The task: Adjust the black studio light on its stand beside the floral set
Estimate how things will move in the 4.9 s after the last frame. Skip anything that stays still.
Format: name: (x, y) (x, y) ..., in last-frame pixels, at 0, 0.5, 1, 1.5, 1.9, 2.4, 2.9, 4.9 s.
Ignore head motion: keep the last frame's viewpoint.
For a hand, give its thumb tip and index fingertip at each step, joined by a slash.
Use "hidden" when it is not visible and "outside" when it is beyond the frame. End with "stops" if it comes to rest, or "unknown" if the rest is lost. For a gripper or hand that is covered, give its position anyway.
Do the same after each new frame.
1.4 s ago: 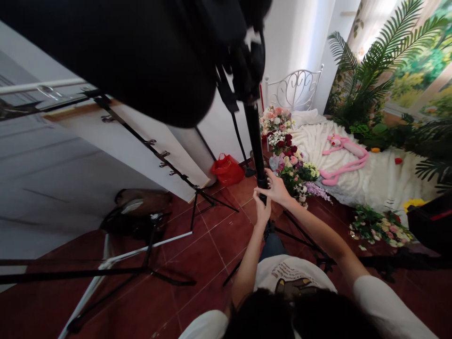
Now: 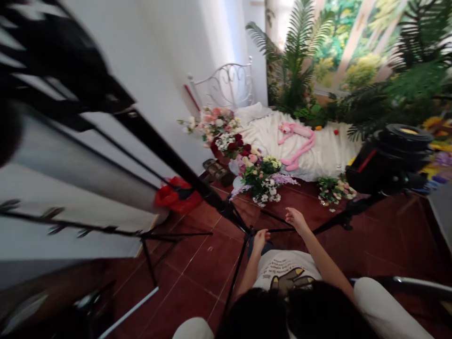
black LED studio light with yellow chip on stand: (392, 162) (392, 162) (391, 160) (391, 161) (389, 161) outside (444, 96) (423, 103)
left hand: (265, 226)/(267, 229) (344, 215)/(345, 210) (350, 214)/(346, 218) (348, 214)/(344, 218) (349, 217)/(350, 213) (351, 214)/(352, 210) (350, 214)/(350, 209) (225, 208)/(222, 203)
right hand: (287, 208)/(286, 209) (344, 231)/(342, 229) (351, 228)/(353, 226) (346, 226)/(348, 228) (349, 207)/(354, 206) (381, 182)/(390, 176) (353, 229)/(342, 233) (238, 191)/(240, 195)

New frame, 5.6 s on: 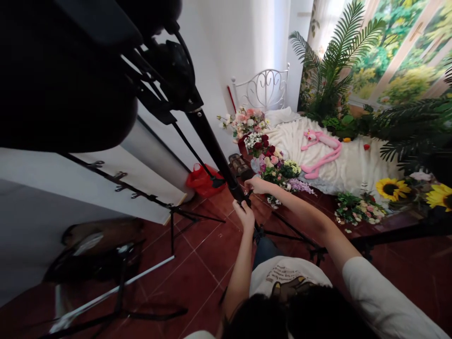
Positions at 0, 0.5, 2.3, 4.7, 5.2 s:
black studio light with large reflector on telescopic stand: (201, 127) (189, 110) (251, 198) stops
right hand: (254, 192)/(247, 191) (225, 195)/(229, 189) (344, 246)/(337, 243) (373, 247)/(385, 242) (369, 253)/(372, 256)

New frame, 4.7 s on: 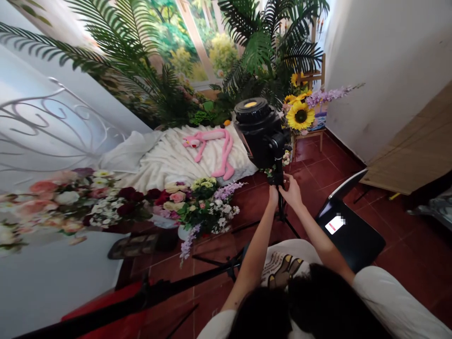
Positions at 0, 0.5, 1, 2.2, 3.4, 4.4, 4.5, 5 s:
black studio light with large reflector on telescopic stand: (99, 315) (99, 315) (99, 315) (99, 315) outside outside outside outside
black LED studio light with yellow chip on stand: (260, 132) (262, 129) hidden (204, 190) stops
right hand: (281, 186)/(282, 176) (285, 190)/(288, 189) (284, 187)/(290, 182) (138, 283)/(158, 274) outside (131, 285)/(139, 275) (134, 283)/(138, 272) (192, 240)/(199, 239)

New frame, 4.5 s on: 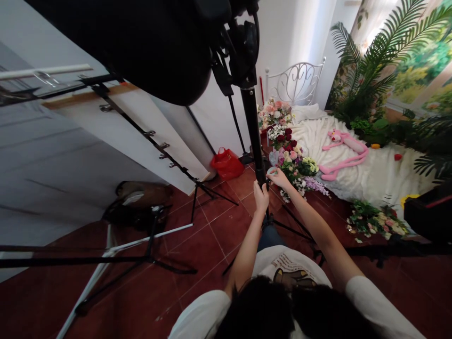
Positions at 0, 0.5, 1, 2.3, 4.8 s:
black LED studio light with yellow chip on stand: (429, 217) (429, 217) (429, 217) outside outside
left hand: (263, 184)/(262, 180) (265, 196)/(259, 192) (354, 233)/(356, 236) (382, 251)/(386, 247) (362, 238)/(364, 237)
right hand: (266, 175)/(271, 173) (295, 191)/(295, 195) (360, 254)/(355, 253) (399, 245)/(403, 245) unknown

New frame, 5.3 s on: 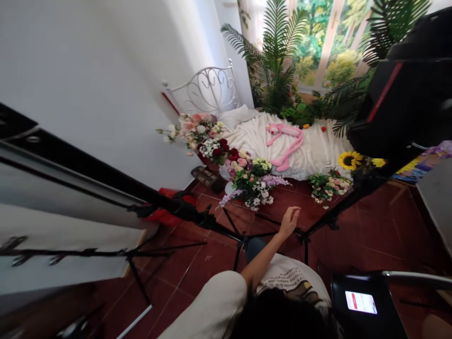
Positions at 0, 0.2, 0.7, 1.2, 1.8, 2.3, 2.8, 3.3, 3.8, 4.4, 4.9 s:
black studio light with large reflector on telescopic stand: (78, 162) (78, 162) (78, 162) (81, 148) (35, 153) outside (47, 174) (54, 173) (203, 215) stops
black LED studio light with yellow chip on stand: (410, 99) (410, 99) (410, 99) (410, 99) (410, 99) (410, 99) (410, 99) (410, 99) (410, 99) (410, 99) (399, 95)
left hand: (298, 211)/(301, 209) (282, 212)/(286, 210) (198, 236)/(193, 233) (199, 218)/(202, 212) (200, 218)/(201, 212) (197, 219)/(200, 213) (197, 219)/(200, 214) (196, 219)/(200, 213) (236, 220)/(235, 222) (336, 211)/(338, 208) (337, 212)/(338, 212)

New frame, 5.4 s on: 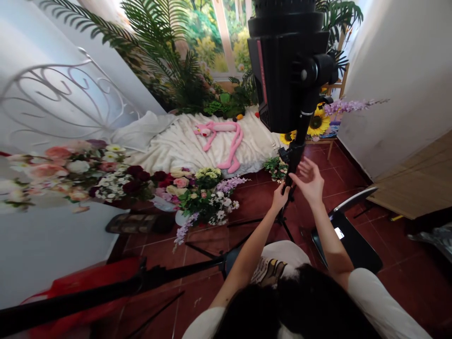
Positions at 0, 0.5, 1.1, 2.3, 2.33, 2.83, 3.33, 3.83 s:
black LED studio light with yellow chip on stand: (290, 71) (284, 126) (284, 132) stops
left hand: (289, 186)/(291, 185) (295, 193)/(290, 184) (288, 188)/(289, 189) (239, 205)/(243, 201) (230, 210)/(234, 206) (124, 294)/(123, 288) (125, 290)/(133, 276) (127, 288)/(134, 275)
right hand: (292, 177)/(304, 159) (284, 180)/(291, 166) (292, 190)/(295, 180) (271, 212)/(272, 207) (268, 212)/(268, 208) (163, 245)/(166, 250) unknown

